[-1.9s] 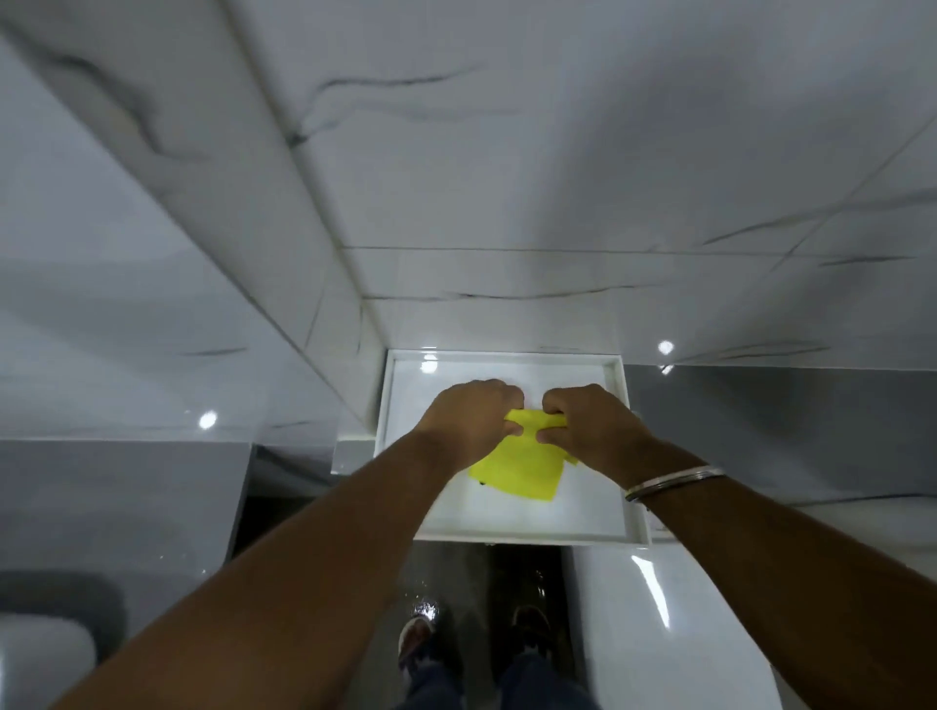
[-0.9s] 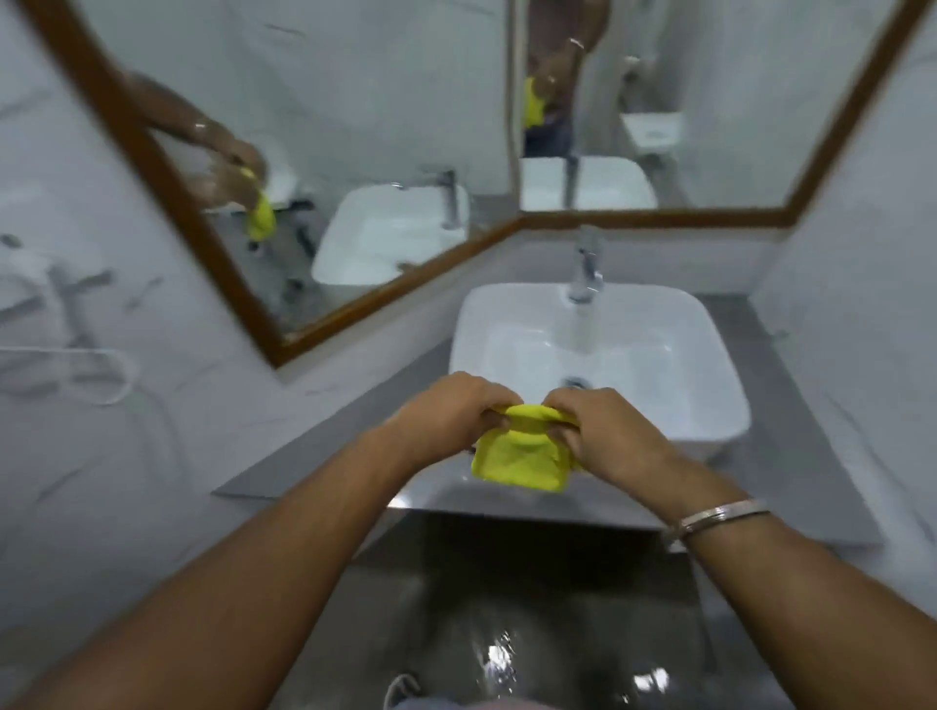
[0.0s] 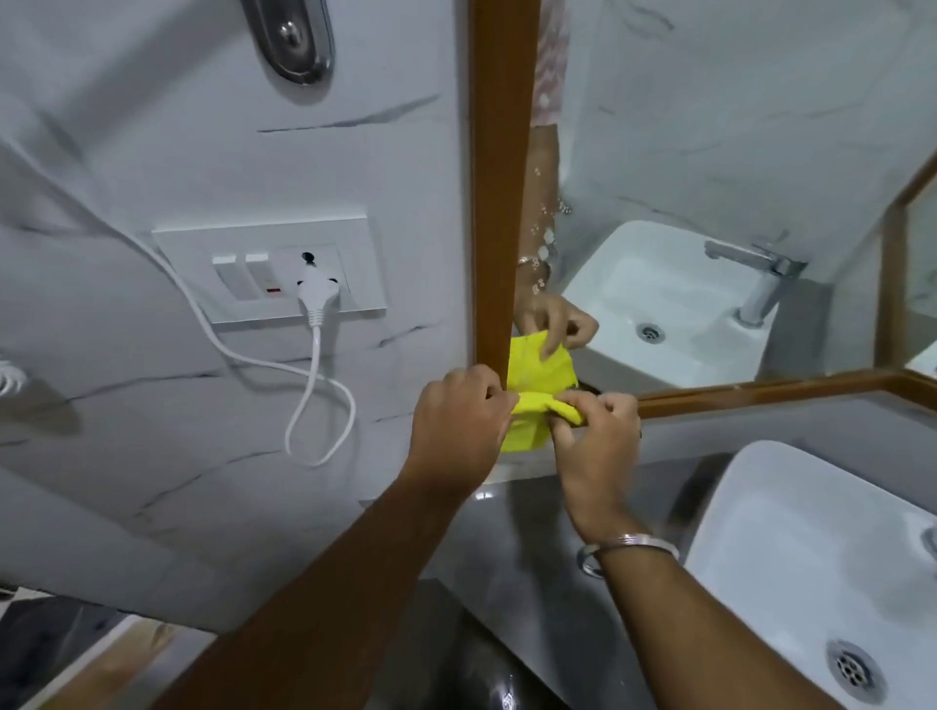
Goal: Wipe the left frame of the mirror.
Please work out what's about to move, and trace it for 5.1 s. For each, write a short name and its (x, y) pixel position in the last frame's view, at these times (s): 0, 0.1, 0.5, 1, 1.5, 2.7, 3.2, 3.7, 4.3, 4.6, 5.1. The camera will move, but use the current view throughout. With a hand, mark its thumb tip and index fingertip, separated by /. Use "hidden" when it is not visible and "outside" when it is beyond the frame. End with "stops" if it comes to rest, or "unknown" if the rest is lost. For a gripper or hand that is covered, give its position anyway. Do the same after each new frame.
yellow cloth: (533, 417) (525, 417) (512, 410) (520, 351) (517, 332) (520, 389) (520, 397) (558, 221) (573, 65) outside outside
left hand: (506, 415)/(498, 413) (495, 397)/(488, 403) (500, 356)/(484, 316) (519, 178)/(480, 57) (516, 175)/(488, 61) (514, 170)/(485, 56) (515, 173)/(484, 56) (480, 162)/(477, 43) outside unknown
right hand: (553, 418)/(557, 397) (546, 406)/(556, 382) (512, 408)/(525, 396) (501, 366)/(527, 330) (485, 353)/(531, 299) (487, 415)/(519, 364) (491, 417)/(522, 371) (525, 274)/(558, 190) (513, 154)/(563, 19) outside outside

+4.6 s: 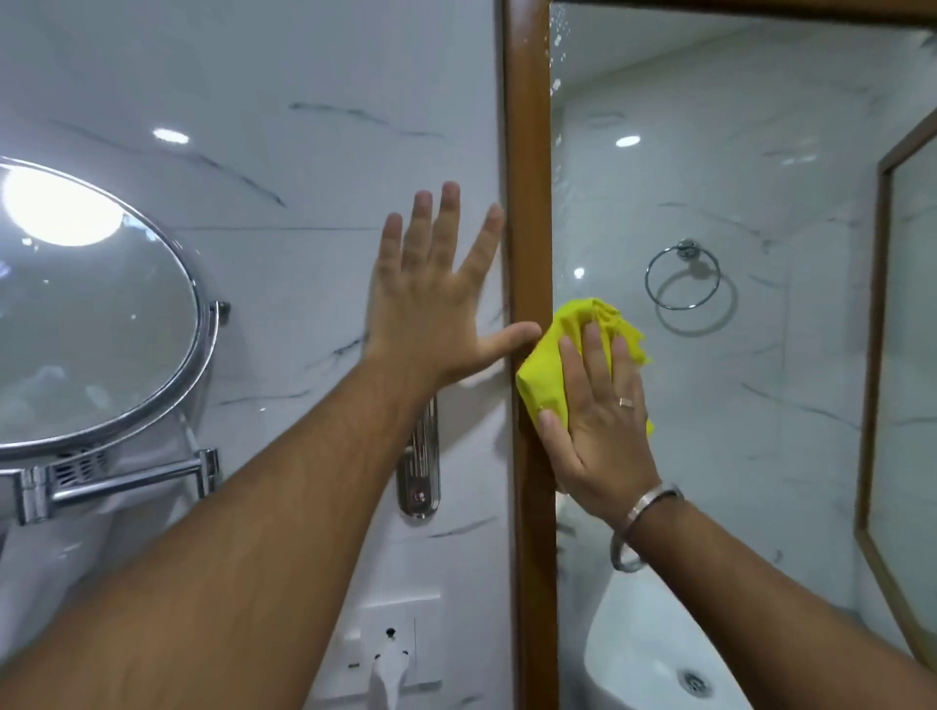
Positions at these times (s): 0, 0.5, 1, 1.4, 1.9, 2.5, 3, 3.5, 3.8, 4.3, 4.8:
yellow cloth: (571, 363) (581, 309) (565, 230) (562, 200) (554, 110) (547, 59) (549, 68) (551, 59) (546, 81) (547, 73) (551, 57)
left hand: (532, 324)/(487, 208) (520, 300)/(486, 199) (485, 274)/(480, 194) (481, 189)/(457, 100) (487, 156)/(459, 68) (485, 156)/(456, 79) (485, 157)/(456, 74) (488, 153)/(456, 62) stops
right hand: (542, 408)/(566, 340) (562, 345)/(574, 274) (542, 266)/(557, 187) (536, 240)/(555, 154) (532, 140)/(551, 46) (534, 93)/outside (537, 106)/outside (537, 92)/outside (525, 111)/(551, 19) (528, 99)/(547, 0) (539, 88)/outside

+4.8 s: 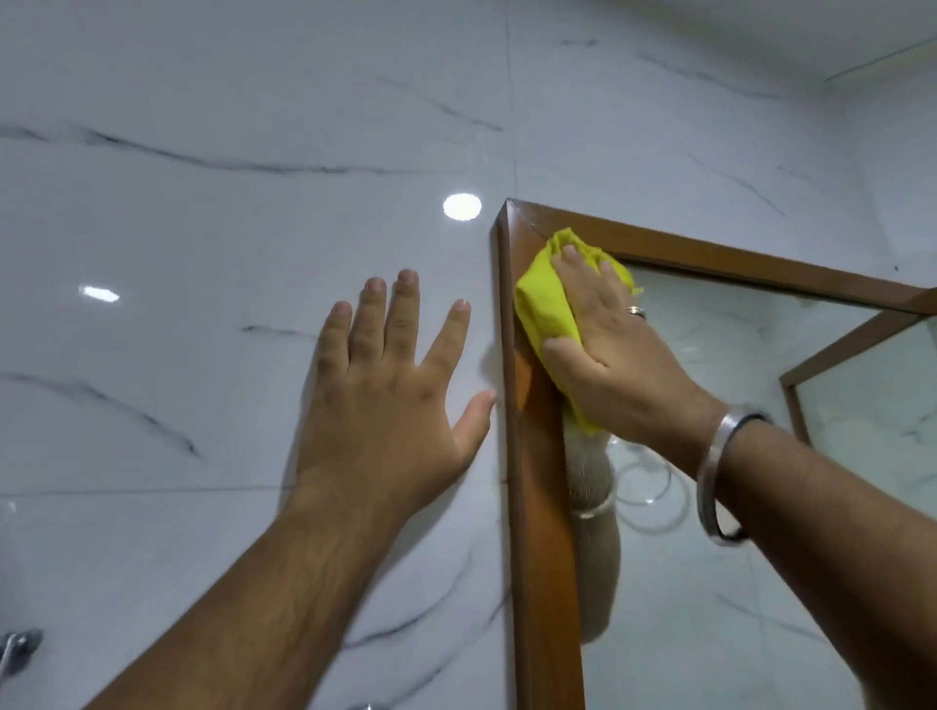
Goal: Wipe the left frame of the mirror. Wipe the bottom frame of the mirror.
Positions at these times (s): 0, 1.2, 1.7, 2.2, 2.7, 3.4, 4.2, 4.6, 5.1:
yellow cloth: (556, 305) outside outside outside outside outside outside outside outside
left hand: (484, 392)/(448, 296) outside/(482, 638) outside/(484, 642) outside/(489, 651) outside outside outside outside outside
right hand: (548, 334)/(552, 243) outside outside outside outside outside outside outside outside

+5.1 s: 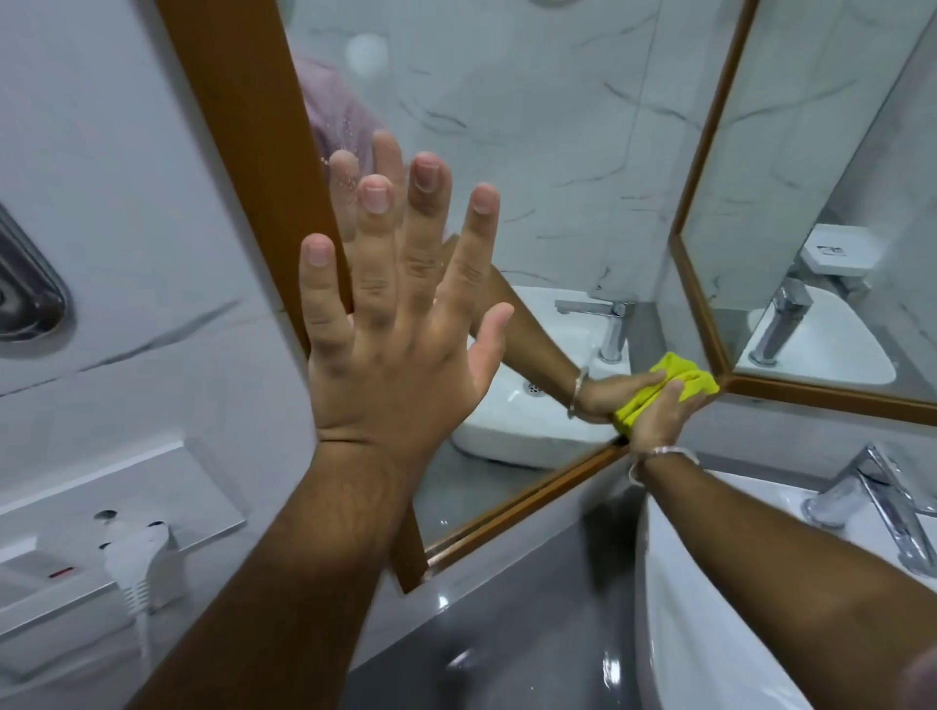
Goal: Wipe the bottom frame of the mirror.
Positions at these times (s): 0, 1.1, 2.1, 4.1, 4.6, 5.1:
yellow cloth: (671, 394) (704, 372) (717, 364) (742, 310) (812, 206) outside
left hand: (498, 300)/(471, 192) (499, 292)/(472, 188) (526, 262)/(496, 130) (569, 129)/outside unknown
right hand: (675, 381)/(698, 387) (744, 343)/(709, 349) (740, 347)/(733, 356) (770, 285)/(746, 292) (845, 157)/(811, 166) outside

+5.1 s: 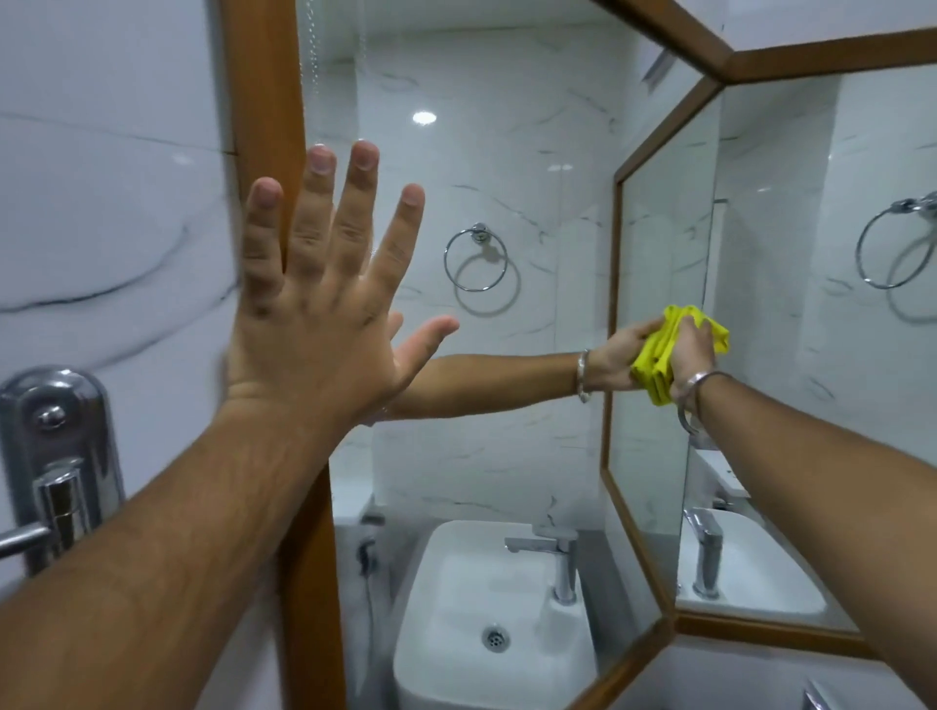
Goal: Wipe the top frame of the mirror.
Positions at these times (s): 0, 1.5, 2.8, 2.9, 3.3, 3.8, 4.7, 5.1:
yellow cloth: (684, 351) (684, 109) (402, 467) (403, 481) (386, 333) outside (405, 662) (403, 656)
left hand: (449, 309)/(413, 171) outside (294, 148)/outside (289, 156)/outside (296, 169)/outside (291, 209)/(175, 46) (285, 291)/(207, 167) (270, 582)/(268, 469)
right hand: (685, 315)/(687, 318) (692, 75)/(666, 88) (349, 516)/(325, 454) (345, 540)/(332, 474) (324, 396)/(336, 302) outside/(355, 696) outside/(349, 658) outside/(347, 668)

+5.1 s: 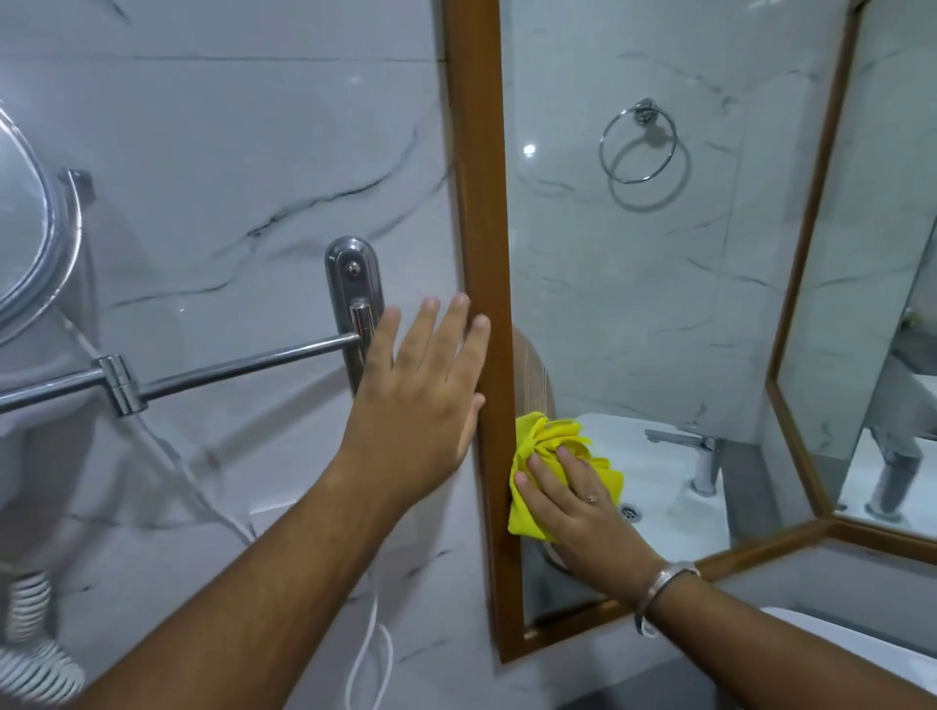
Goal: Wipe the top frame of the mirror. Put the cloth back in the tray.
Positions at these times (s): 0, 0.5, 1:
yellow cloth: (556, 476) (694, 616) hidden
left hand: (473, 394)/(470, 318) (685, 603)/(688, 532) unknown
right hand: (554, 519)/(515, 474) (711, 585)/(689, 534) unknown

